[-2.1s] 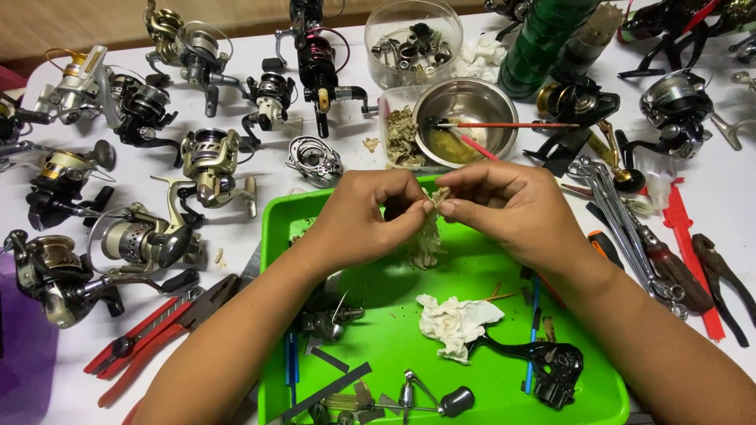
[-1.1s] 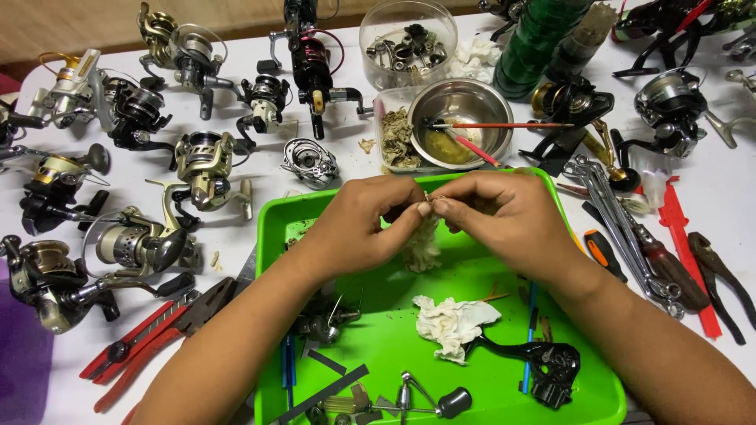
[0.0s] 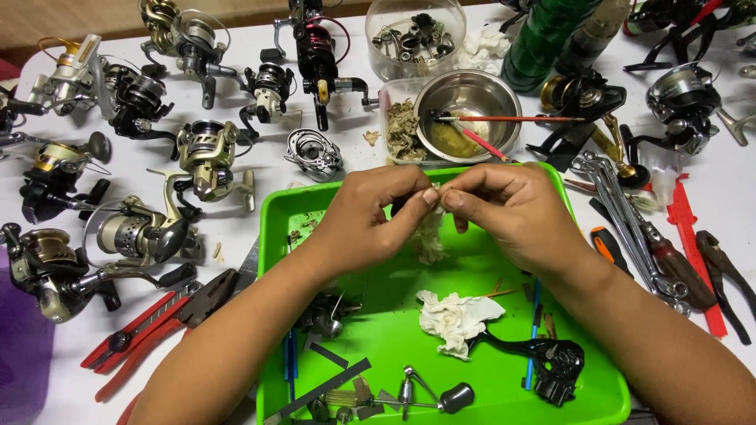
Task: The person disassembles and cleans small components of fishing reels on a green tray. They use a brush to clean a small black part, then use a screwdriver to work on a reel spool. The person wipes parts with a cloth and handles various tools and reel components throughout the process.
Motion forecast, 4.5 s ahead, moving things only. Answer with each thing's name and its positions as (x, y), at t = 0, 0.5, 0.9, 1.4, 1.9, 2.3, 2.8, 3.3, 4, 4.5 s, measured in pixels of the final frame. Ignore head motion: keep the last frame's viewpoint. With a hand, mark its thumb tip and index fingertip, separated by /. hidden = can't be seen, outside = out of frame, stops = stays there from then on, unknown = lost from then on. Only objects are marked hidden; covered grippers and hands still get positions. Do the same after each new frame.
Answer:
left hand: (431, 190)/(426, 209) (433, 181)/(438, 177) (428, 182)/(432, 183) (425, 181)/(428, 180) (429, 182)/(433, 180) (431, 186)/(434, 182) (429, 187)/(434, 184) (426, 185)/(431, 185) (432, 187)/(436, 184) (433, 186)/(438, 182)

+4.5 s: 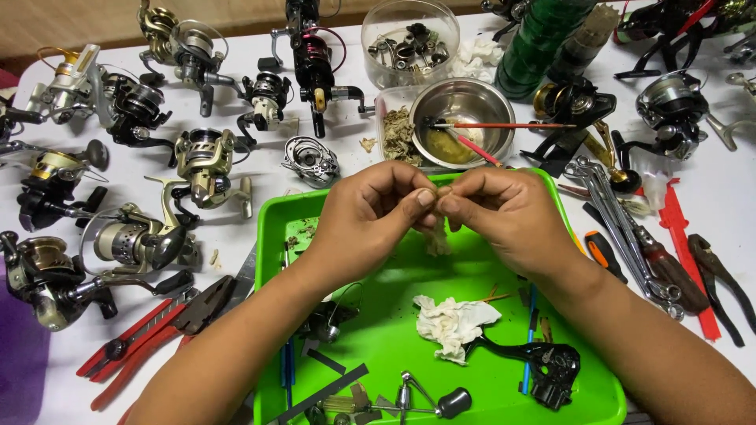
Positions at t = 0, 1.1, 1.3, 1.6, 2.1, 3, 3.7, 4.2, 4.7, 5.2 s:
right hand: (441, 203)/(445, 204) (438, 199)/(433, 197) (437, 200)/(431, 205) (436, 204)/(433, 207) (441, 193)/(424, 194) (446, 198)/(438, 196) (449, 196)/(440, 193) (445, 197)/(438, 182) (441, 205)/(438, 200) (440, 210)/(441, 211)

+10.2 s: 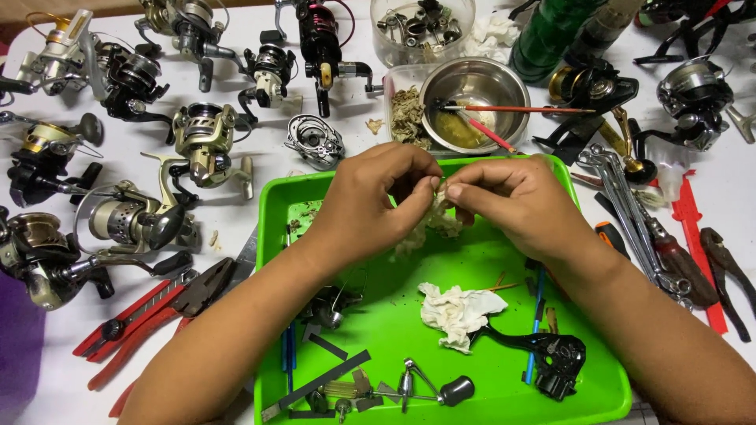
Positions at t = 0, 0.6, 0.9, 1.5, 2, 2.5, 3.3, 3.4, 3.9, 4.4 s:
stained beige wiping tissue: (436, 218) (438, 220) (436, 223) (428, 217) (429, 223) (444, 223) (439, 290) (438, 282) stops
left hand: (432, 178)/(436, 175) (434, 177)/(445, 170) (431, 178)/(437, 173) (425, 174)/(428, 168) (425, 175)/(429, 170) (433, 179)/(438, 173) (420, 155)/(427, 131) (424, 161)/(430, 129) (440, 178)/(449, 150) (433, 180)/(442, 158)
right hand: (448, 194)/(445, 195) (455, 186)/(452, 185) (452, 186)/(447, 184) (455, 179)/(444, 174) (446, 197)/(441, 182) (453, 185)/(447, 179) (454, 280)/(433, 278) (466, 225)/(448, 211) (448, 174)/(450, 174) (443, 184)/(448, 174)

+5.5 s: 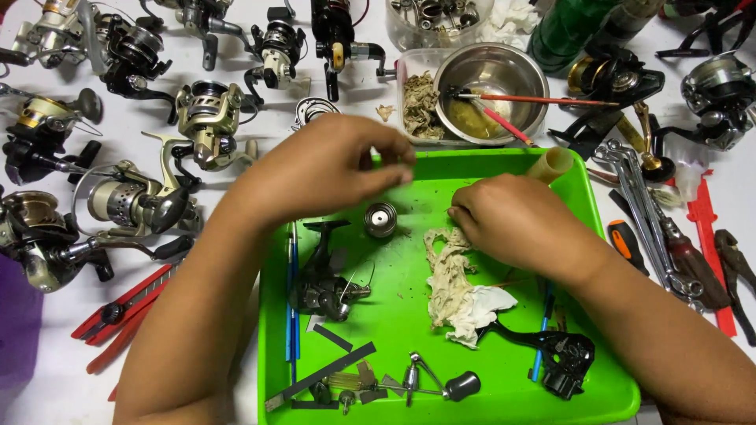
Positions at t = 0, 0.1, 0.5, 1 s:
silver reel spool: (380, 220) (380, 220) (389, 216) (455, 171)
left hand: (405, 169)/(410, 164) (389, 210)/(399, 181) (380, 231)/(405, 190) (453, 204)/(460, 152)
right hand: (459, 216)/(474, 223) (457, 215)/(474, 225) (460, 182)/(446, 171) (472, 178)/(447, 136)

